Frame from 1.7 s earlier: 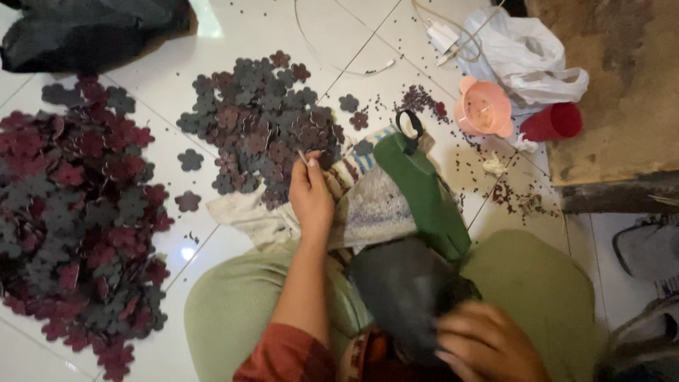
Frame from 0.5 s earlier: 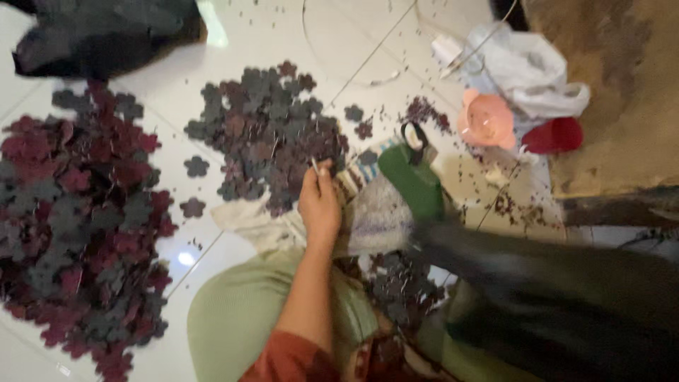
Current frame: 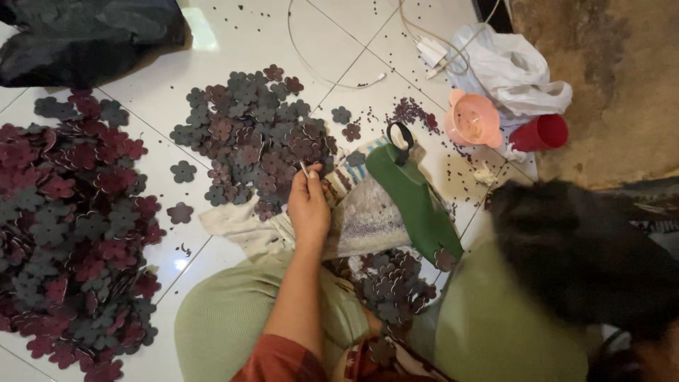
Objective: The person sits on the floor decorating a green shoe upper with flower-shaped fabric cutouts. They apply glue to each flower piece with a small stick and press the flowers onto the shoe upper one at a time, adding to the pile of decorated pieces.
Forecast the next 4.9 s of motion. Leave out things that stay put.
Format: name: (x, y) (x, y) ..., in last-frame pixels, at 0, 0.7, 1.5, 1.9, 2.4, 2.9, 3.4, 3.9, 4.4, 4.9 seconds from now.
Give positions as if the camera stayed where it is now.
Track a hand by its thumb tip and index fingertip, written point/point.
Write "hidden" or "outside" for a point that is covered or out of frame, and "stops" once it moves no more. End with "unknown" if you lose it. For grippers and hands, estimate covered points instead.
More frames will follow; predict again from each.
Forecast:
black plastic bag: (589, 255) (634, 220) (378, 167) (114, 254) (84, 301) stops
green shoe last: (414, 204) (414, 204) (414, 204) (414, 204) (414, 204) (414, 204) (414, 204) (414, 204) (400, 202) (400, 202)
thin metal stick tool: (304, 169) (299, 171) (315, 165) (323, 163) (316, 165) (304, 170) (312, 180) (312, 191) (340, 208) (343, 209)
left hand: (313, 171)/(320, 166) (308, 176)/(316, 172) (329, 165)/(333, 162) (329, 164)/(333, 161) (321, 171)/(326, 166) (312, 174)/(320, 168) (326, 187)/(327, 175) (332, 202)/(329, 185) (349, 217)/(351, 201) (353, 221)/(356, 205)
right hand: (592, 303)/(583, 275) (570, 226)/(555, 203) (431, 139)/(417, 115) (245, 231)/(232, 207) (392, 315)/(380, 303) (382, 352)/(370, 333) (371, 241)/(362, 214) (434, 279)/(423, 258) (406, 240)/(428, 197) (406, 240)/(427, 198)

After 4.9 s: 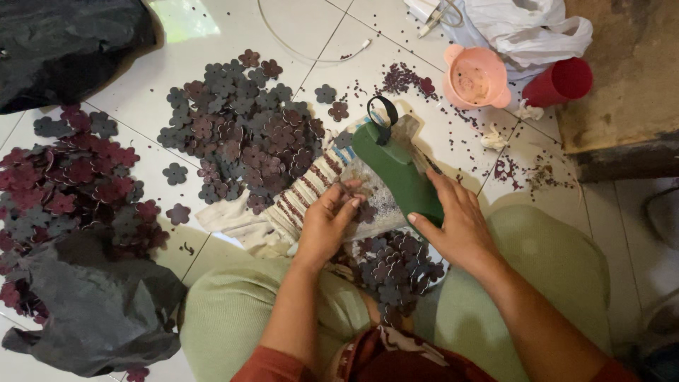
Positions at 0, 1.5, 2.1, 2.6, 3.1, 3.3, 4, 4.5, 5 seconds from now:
green shoe last: (401, 178) (407, 209) (596, 270) (562, 183) (440, 204) (426, 228) (390, 163) (401, 170) (401, 170)
thin metal stick tool: (346, 190) hidden hidden hidden hidden hidden (367, 205) (332, 182) (300, 170)
left hand: (357, 202)/(359, 184) (376, 206)/(372, 204) (385, 204)/(386, 192) (388, 203)/(388, 192) (380, 199)/(380, 189) (373, 201)/(375, 186) (364, 211)/(364, 195) (333, 188)/(329, 184) (311, 178)/(314, 163)
right hand: (414, 217)/(434, 170) (416, 265)/(450, 200) (480, 268)/(557, 174) (485, 271)/(536, 185) (447, 265)/(472, 202) (445, 278)/(460, 205) (404, 207)/(425, 146) (402, 276)/(400, 262) (391, 227)/(393, 222)

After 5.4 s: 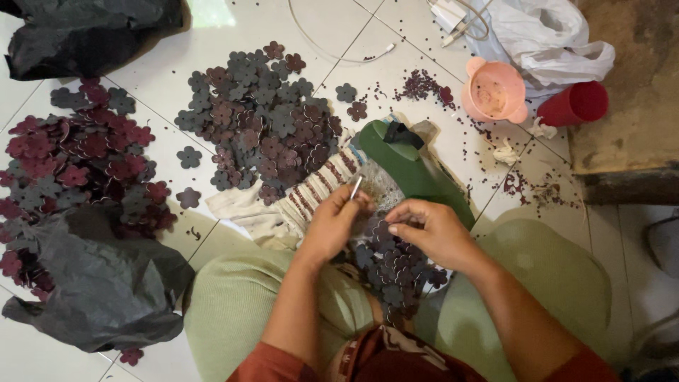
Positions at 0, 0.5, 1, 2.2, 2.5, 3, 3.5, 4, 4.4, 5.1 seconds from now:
green shoe last: (414, 173) (414, 173) (414, 173) (404, 174) (403, 175) (404, 167) (427, 214) (621, 276) (432, 216) (449, 214)
thin metal stick tool: (355, 188) (360, 219) (355, 181) (360, 189) (365, 193) hidden hidden hidden hidden hidden
dark flower cutout: (378, 228) (382, 211) (376, 212) (376, 212) (376, 212) hidden hidden hidden hidden hidden
left hand: (358, 202)/(365, 200) (366, 229)/(362, 227) (361, 195)/(365, 182) (367, 198)/(368, 193) (372, 206)/(373, 201) (382, 213)/(385, 201) (382, 213)/(379, 212) (390, 207)/(396, 194) (389, 206)/(385, 204) (387, 205)/(389, 192)
right hand: (392, 231)/(389, 222) (393, 212)/(393, 200) (403, 201)/(404, 192) (430, 186)/(432, 175) (428, 186)/(431, 174) (415, 222)/(444, 165) (438, 269)/(477, 214) (530, 293)/(604, 218) (439, 279)/(472, 222) (454, 275)/(488, 216)

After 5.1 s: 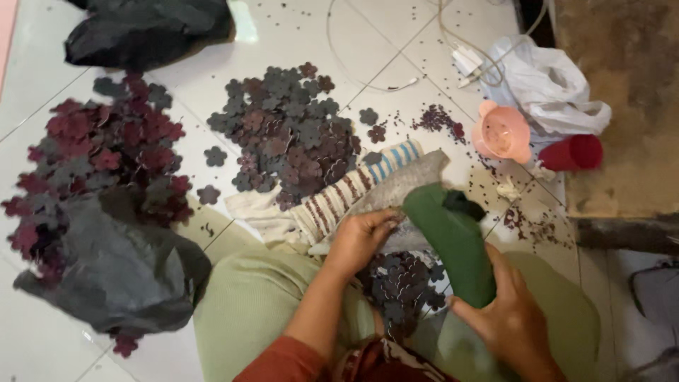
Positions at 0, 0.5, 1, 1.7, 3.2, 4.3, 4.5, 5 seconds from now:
green shoe last: (451, 242) (437, 260) (432, 229) (424, 220) stops
thin metal stick tool: hidden hidden (384, 227) (392, 276) (367, 236) (374, 249) (378, 264) (381, 269)
dark flower cutout: hidden hidden hidden hidden (394, 254) (383, 222) stops
left hand: (393, 227)/(395, 214) (368, 202)/(371, 198) (381, 228)/(384, 216) (390, 283)/(383, 274) (378, 245)/(376, 246) (385, 264)/(382, 257) (383, 272)/(389, 263) (380, 274)/(388, 264)
right hand: (451, 301)/(487, 248) (446, 313)/(471, 247) (433, 283)/(471, 229) (424, 276)/(460, 225) (405, 271)/(417, 229) (400, 265)/(395, 267) (400, 265)/(396, 271) (400, 271)/(396, 275)

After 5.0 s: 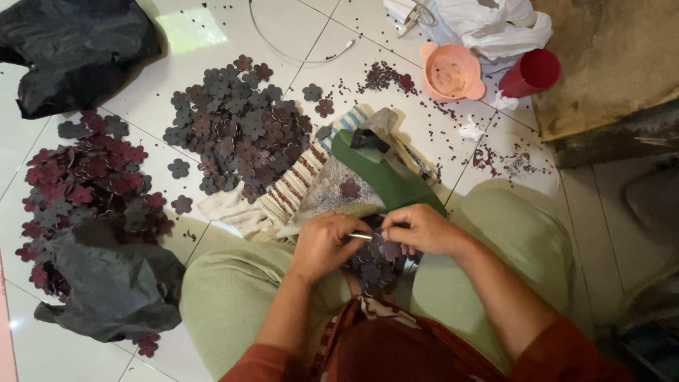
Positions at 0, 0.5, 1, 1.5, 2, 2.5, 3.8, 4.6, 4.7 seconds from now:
thin metal stick tool: (360, 236) (342, 231) (353, 241) (363, 246) (320, 169) (342, 186) (322, 183) (337, 189) (339, 190)
left hand: (361, 240)/(365, 230) (348, 234)/(351, 225) (363, 253)/(355, 241) (376, 266)/(364, 259) (333, 175)/(336, 166) (349, 189)/(342, 180) (333, 181)/(333, 169) (349, 196)/(348, 191) (350, 197)/(349, 191)
right hand: (384, 233)/(383, 238) (387, 224)/(387, 230) (383, 233)/(386, 239) (382, 225)/(382, 230) (384, 222)/(383, 223) (385, 218)/(383, 223) (387, 216)/(379, 220) (395, 197)/(400, 197) (399, 195)/(414, 180)

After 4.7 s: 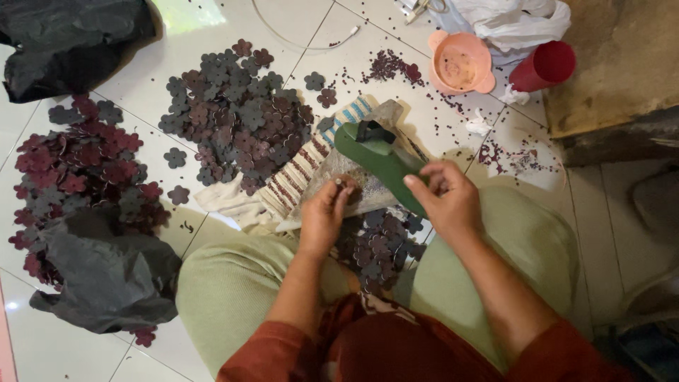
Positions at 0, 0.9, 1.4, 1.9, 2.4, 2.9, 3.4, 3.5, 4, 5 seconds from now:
green shoe last: (384, 163) (599, 187) (395, 191) (396, 199) (427, 205) (411, 217) (409, 190) (399, 163) (378, 151) (378, 151)
thin metal stick tool: (338, 183) hidden hidden hidden hidden (358, 172) (357, 178) (362, 184) (288, 171) (335, 180)
left hand: (349, 190)/(348, 184) (369, 184)/(368, 170) (373, 184)/(373, 177) (376, 187)/(373, 184) (379, 187)/(376, 181) (366, 174)/(371, 162) (357, 185)/(351, 172) (365, 186)/(358, 174) (297, 163)/(290, 156) (347, 176)/(342, 158)
right hand: (399, 189)/(415, 175) (440, 236)/(480, 169) (425, 248)/(452, 181) (418, 251)/(441, 185) (412, 251)/(452, 182) (442, 265)/(459, 195) (426, 239)/(453, 174) (414, 219)/(446, 155) (384, 242)/(379, 225) (389, 173)/(393, 151)

